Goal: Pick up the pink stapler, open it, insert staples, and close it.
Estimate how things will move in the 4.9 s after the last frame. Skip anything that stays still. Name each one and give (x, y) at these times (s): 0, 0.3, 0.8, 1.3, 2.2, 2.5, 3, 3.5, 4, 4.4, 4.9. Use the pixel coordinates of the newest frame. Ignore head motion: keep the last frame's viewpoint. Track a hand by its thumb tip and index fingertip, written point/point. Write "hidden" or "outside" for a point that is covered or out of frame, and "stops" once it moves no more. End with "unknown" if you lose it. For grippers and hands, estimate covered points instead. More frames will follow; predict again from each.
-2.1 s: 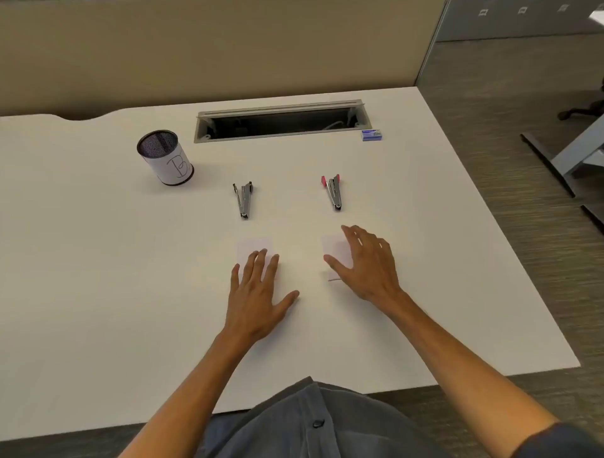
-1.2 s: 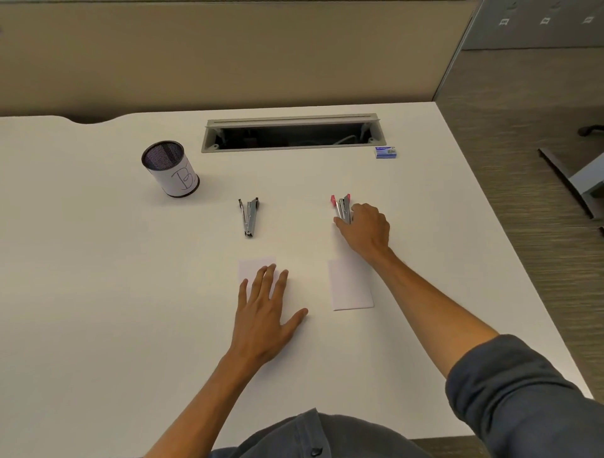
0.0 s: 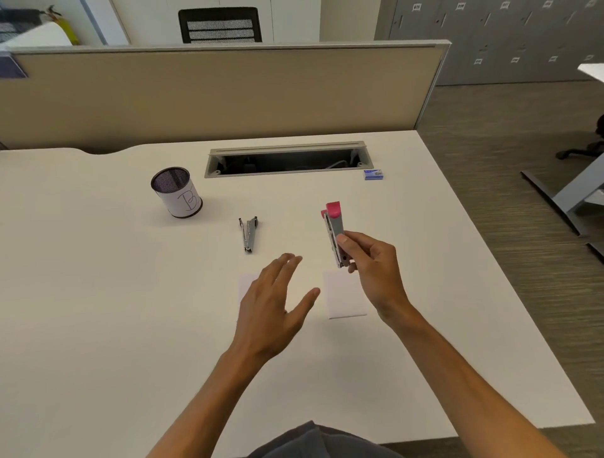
pink and silver stapler: (335, 234) (338, 252) (345, 288) (355, 308) (354, 313) (353, 310) (355, 304) (352, 312) (311, 302) (310, 286) (307, 298)
left hand: (316, 289)/(300, 255) (316, 268)/(320, 247) (339, 281)/(340, 260) (346, 299)/(351, 277) (349, 310)/(361, 297) (352, 308)/(361, 286) (348, 307)/(357, 275) (342, 302)/(347, 270) (294, 282)/(292, 263) (256, 295)/(260, 269) (256, 311)/(261, 288)
right hand: (341, 236)/(334, 233) (350, 250)/(332, 245) (366, 285)/(338, 279) (379, 304)/(349, 316) (355, 301)/(349, 285) (354, 291)/(354, 281) (350, 295)/(353, 280) (367, 289)/(366, 284) (363, 291)/(360, 278) (388, 286)/(381, 263) (373, 319)/(368, 286)

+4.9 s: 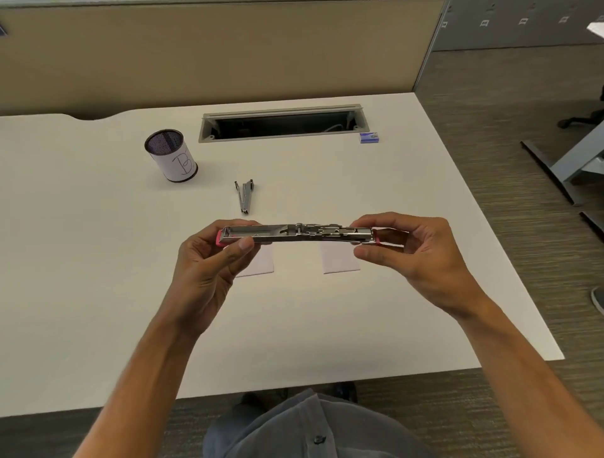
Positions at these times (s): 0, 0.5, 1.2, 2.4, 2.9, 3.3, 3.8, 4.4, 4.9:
pink and silver stapler: (298, 233) (304, 266) (304, 293) (308, 296) stops
left hand: (251, 243)/(255, 227) (274, 281)/(272, 262) (280, 301)/(280, 290) (304, 301)/(299, 285) (318, 296)/(320, 288) (320, 295)/(321, 289) stops
right hand: (361, 254)/(356, 225) (353, 268)/(347, 253) (345, 292)/(340, 285) (350, 304)/(345, 285) (341, 307)/(339, 291) (330, 305)/(329, 288) (328, 300)/(327, 287) (328, 287)/(327, 287) (323, 286)/(322, 284)

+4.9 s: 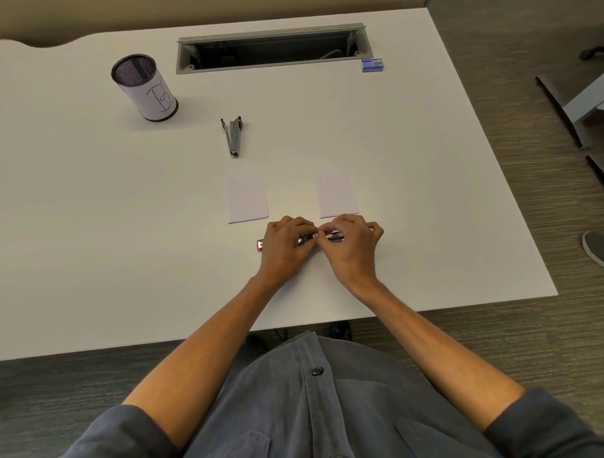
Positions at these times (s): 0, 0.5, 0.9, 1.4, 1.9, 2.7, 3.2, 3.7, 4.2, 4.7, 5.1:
left hand: (319, 236)/(318, 233) (316, 235)/(318, 233) (311, 236)/(318, 235) (304, 234)/(315, 241) (317, 237)/(318, 234) (324, 239)/(319, 235) (323, 239)/(318, 235) (316, 241)/(316, 234) (315, 240)/(317, 234) (317, 239)/(317, 234) (310, 242)/(316, 223)
right hand: (320, 229)/(319, 227) (320, 230)/(318, 231) (317, 231)/(315, 233) (305, 236)/(303, 235) (318, 236)/(319, 231) (344, 249)/(349, 236) (329, 244)/(333, 236) (323, 234)/(335, 236) (327, 234)/(330, 238) (325, 233)/(325, 236) (325, 220)/(328, 221)

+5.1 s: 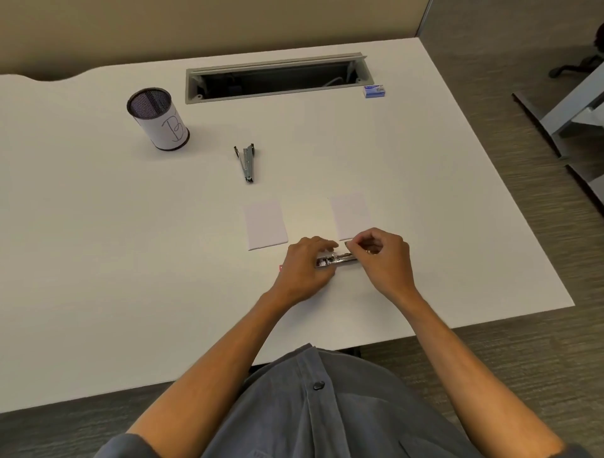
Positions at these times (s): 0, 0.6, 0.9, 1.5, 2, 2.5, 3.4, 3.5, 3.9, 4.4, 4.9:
short strip of staples: (349, 245) (286, 180) (224, 136) (146, 85) hidden hidden hidden hidden hidden hidden hidden
left hand: (333, 265)/(337, 246) (276, 245)/(276, 239) (231, 231)/(233, 223) (186, 208)/(188, 200) (179, 204)/(181, 197) (210, 215)/(214, 209) (313, 264)/(313, 245) (323, 270)/(319, 245) (332, 274)/(326, 250) (327, 267)/(330, 255) (330, 276)/(340, 251)
right hand: (349, 243)/(352, 244) (290, 183)/(286, 174) (226, 137)/(224, 135) (147, 85)/(146, 84) (145, 86)/(145, 88) (185, 113)/(184, 105) (336, 222)/(331, 213) (345, 228)/(341, 220) (365, 256)/(360, 237) (368, 265)/(361, 250) (373, 249)/(372, 230)

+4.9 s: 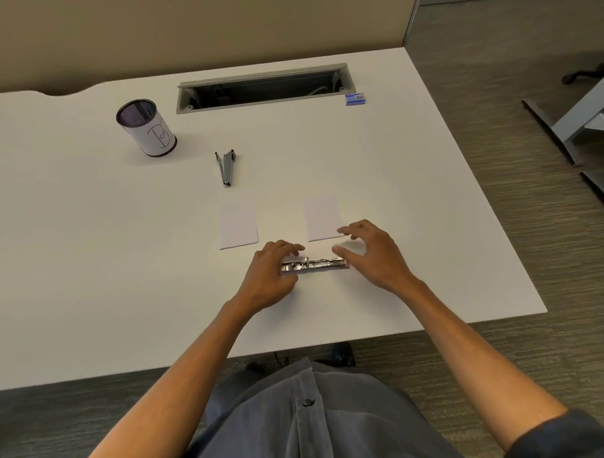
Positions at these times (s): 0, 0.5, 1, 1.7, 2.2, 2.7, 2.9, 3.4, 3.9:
small blue staple box: (355, 99) (355, 99) (355, 99) (355, 99) (352, 98) (350, 92) (351, 101) (331, 168) (306, 181)
left hand: (292, 274)/(305, 251) (289, 217)/(292, 207) (294, 203)/(295, 197) (296, 208)/(296, 197) (295, 208)/(296, 197) (297, 203)/(297, 192) (298, 200)/(298, 188) (300, 213)/(300, 200) (276, 186)/(287, 171)
right hand: (335, 249)/(337, 231) (345, 155)/(353, 142) (347, 123)/(359, 108) (351, 109)/(356, 85) (354, 101)/(351, 92) (354, 92)/(350, 81) (354, 103)/(347, 89) (332, 178)/(331, 156) (308, 195)/(312, 154)

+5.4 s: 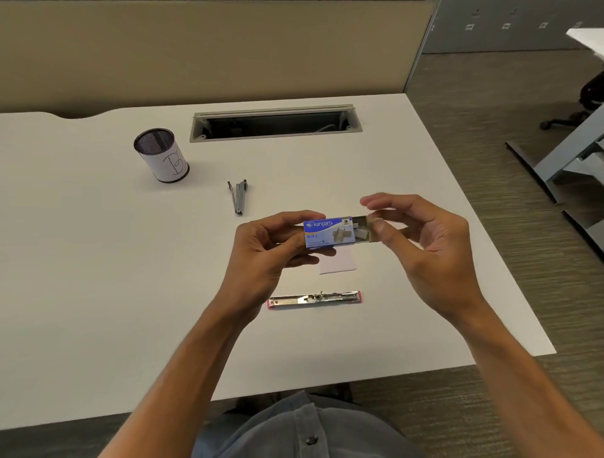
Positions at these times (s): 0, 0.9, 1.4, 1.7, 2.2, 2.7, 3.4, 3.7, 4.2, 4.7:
small blue staple box: (331, 231) (338, 238) (335, 239) (333, 236) (332, 236) (335, 238) (346, 239) stops
short strip of staples: hidden hidden (363, 232) (367, 223) (378, 221) hidden hidden hidden hidden hidden
left hand: (309, 228)/(324, 216) (318, 233)/(331, 222) (316, 234)/(329, 224) (312, 233)/(326, 222) (311, 234)/(326, 223) (313, 234)/(328, 224) (316, 255)/(341, 226) (338, 257)/(341, 225) (337, 256)/(341, 225) (335, 254)/(336, 224)
right hand: (376, 222)/(369, 208) (369, 235)/(359, 226) (370, 237)/(370, 230) (375, 227)/(376, 221) (385, 228)/(386, 218) (383, 239)/(375, 229) (386, 234)/(373, 233) (384, 239)/(377, 233) (381, 238)/(375, 232) (372, 238)/(370, 232)

